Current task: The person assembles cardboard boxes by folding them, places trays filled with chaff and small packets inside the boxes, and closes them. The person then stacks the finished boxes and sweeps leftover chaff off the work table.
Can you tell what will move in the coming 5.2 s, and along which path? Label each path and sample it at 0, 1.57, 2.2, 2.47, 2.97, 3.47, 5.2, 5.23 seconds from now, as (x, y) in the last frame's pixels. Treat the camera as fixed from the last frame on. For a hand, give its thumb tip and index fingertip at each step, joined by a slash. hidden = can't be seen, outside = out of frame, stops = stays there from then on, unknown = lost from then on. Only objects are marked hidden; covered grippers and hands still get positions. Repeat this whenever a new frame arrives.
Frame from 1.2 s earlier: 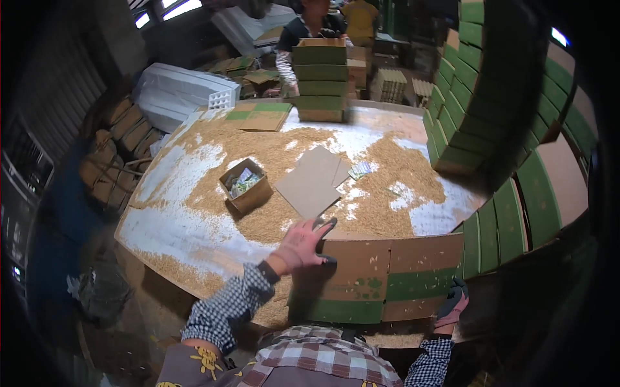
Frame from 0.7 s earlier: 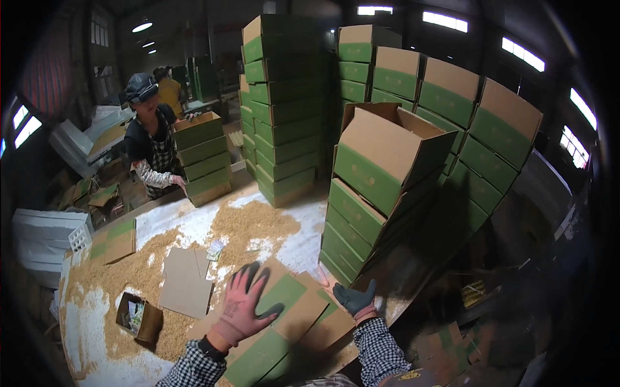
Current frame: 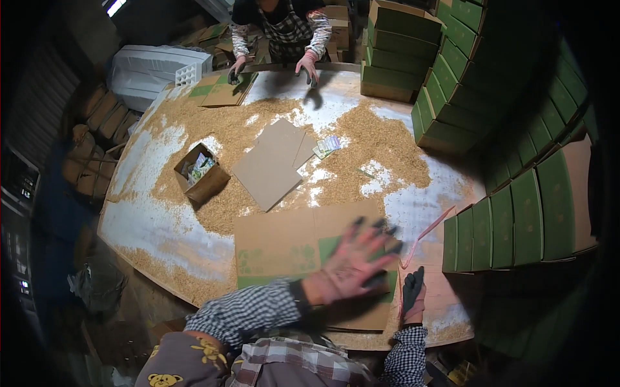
stack of flattened green and brown cartons: (312, 263) (301, 246) (321, 277) (384, 376) outside hidden hidden hidden
flattened green and brown carton: hidden hidden (400, 315) outside outside (427, 360) (307, 248) (281, 258)
small open cardboard box of packets: (201, 175) (201, 175) (201, 175) (201, 175) (201, 175) (201, 175) (161, 310) (161, 313)
red plastic strap: (417, 244) (405, 232) hidden hidden hidden (217, 279) stops
left hand: (382, 281)/(401, 245) (287, 268)/(296, 231) (287, 276)/(314, 237) (349, 378)/(402, 348) outside (364, 364)/(376, 333) (150, 330)/(151, 329) (151, 333)/(151, 331)
right hand: (421, 275)/(414, 272) (381, 250)/(402, 213) (412, 347)/(424, 342) outside outside outside (341, 313)/(344, 284) (335, 318)/(338, 288)

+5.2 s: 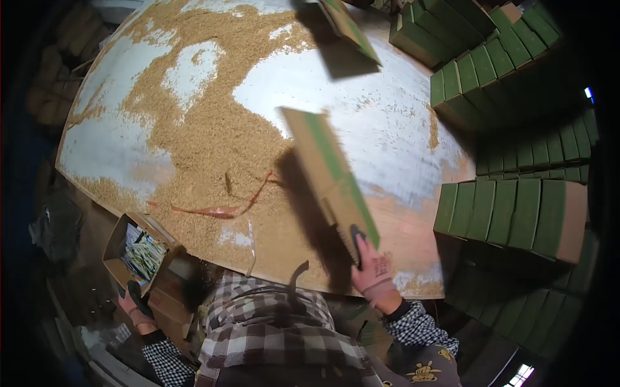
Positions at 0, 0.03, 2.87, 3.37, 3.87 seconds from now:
flattened green and brown carton: (331, 184) (303, 192) (111, 116) (254, 113) (122, 96)
small open cardboard box of packets: (142, 255) (141, 259) (76, 249) (100, 171) (76, 187)
left hand: (127, 281)/(128, 278) (128, 284)/(128, 281) (98, 273)/(96, 271) (111, 182)/(111, 168) (89, 198)/(90, 186)
right hand: (361, 260)/(367, 229) (357, 264)/(364, 233) (124, 149)/(125, 143) (262, 162)/(267, 157) (133, 106)/(134, 106)

